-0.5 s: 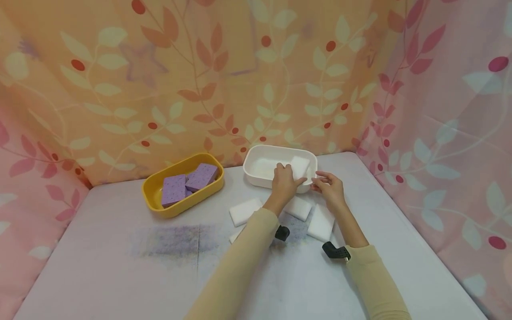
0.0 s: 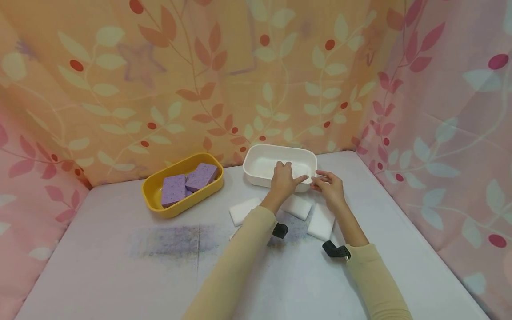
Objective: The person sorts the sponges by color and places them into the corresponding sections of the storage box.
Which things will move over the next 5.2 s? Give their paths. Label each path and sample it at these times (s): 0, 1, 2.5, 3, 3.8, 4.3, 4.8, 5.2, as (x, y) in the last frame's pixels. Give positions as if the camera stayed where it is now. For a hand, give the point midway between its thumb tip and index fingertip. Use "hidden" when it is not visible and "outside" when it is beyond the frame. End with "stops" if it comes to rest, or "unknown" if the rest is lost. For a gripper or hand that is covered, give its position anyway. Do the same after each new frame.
left hand: (299, 173) (293, 176) (254, 193) (247, 200) (245, 211) (244, 211) (243, 208) (246, 205)

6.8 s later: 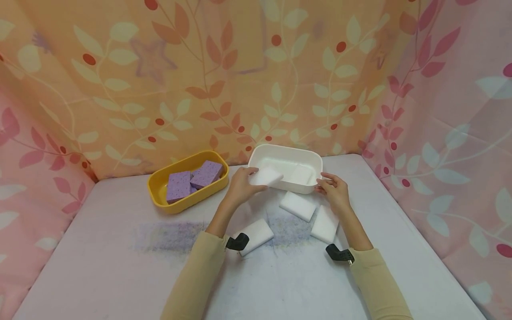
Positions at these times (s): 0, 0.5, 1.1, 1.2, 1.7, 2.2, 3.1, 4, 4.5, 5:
white sponge: (266, 178) (270, 169) (273, 161) (273, 160) (276, 157) (276, 157) (277, 169) stops
left hand: (261, 178) (265, 170) (268, 162) (269, 162) (273, 160) (273, 160) (273, 160) (271, 170) (264, 185) (256, 198)

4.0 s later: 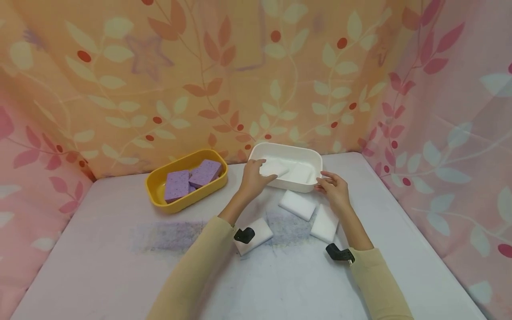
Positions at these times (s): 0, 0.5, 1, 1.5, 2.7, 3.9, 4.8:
white sponge: (255, 236) (255, 236) (255, 236) (255, 236) (255, 234) (252, 217) (261, 190)
left hand: (270, 169) (263, 184) (255, 198) (256, 211) (260, 233) (255, 216) (260, 192)

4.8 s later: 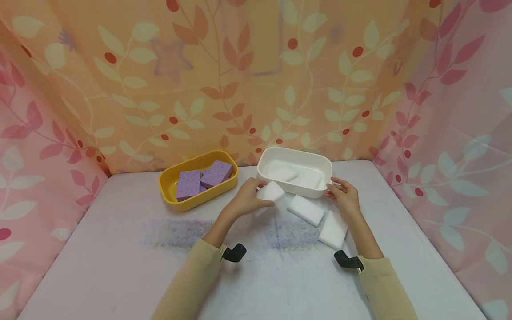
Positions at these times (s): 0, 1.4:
white sponge: (270, 193) (279, 165)
left hand: (270, 194) (279, 165)

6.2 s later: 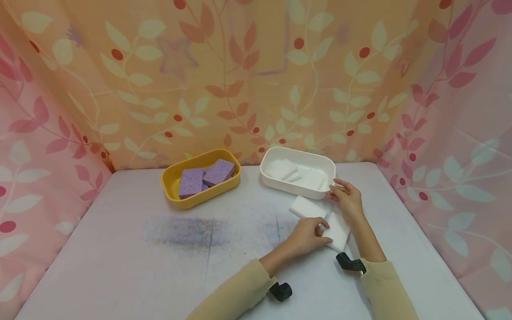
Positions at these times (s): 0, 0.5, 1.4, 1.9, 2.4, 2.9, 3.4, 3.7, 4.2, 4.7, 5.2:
white sponge: (337, 232) (338, 231) (337, 230) (332, 230) (326, 231) (322, 226) (317, 214) (316, 208) (314, 196) (314, 183) (314, 174)
left hand: (330, 236) (339, 241) (336, 241) (328, 238) (320, 237) (316, 231) (312, 219) (310, 213) (309, 199) (310, 186) (309, 179)

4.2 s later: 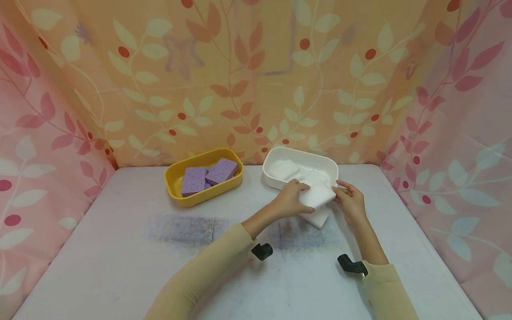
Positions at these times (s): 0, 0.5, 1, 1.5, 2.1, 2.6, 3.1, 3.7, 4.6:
white sponge: (317, 196) (317, 184) (317, 175) (317, 173) (317, 176) stops
left hand: (312, 200) (313, 187) (312, 180) (314, 177) (315, 176) (316, 176) (313, 180) (311, 195) (305, 206)

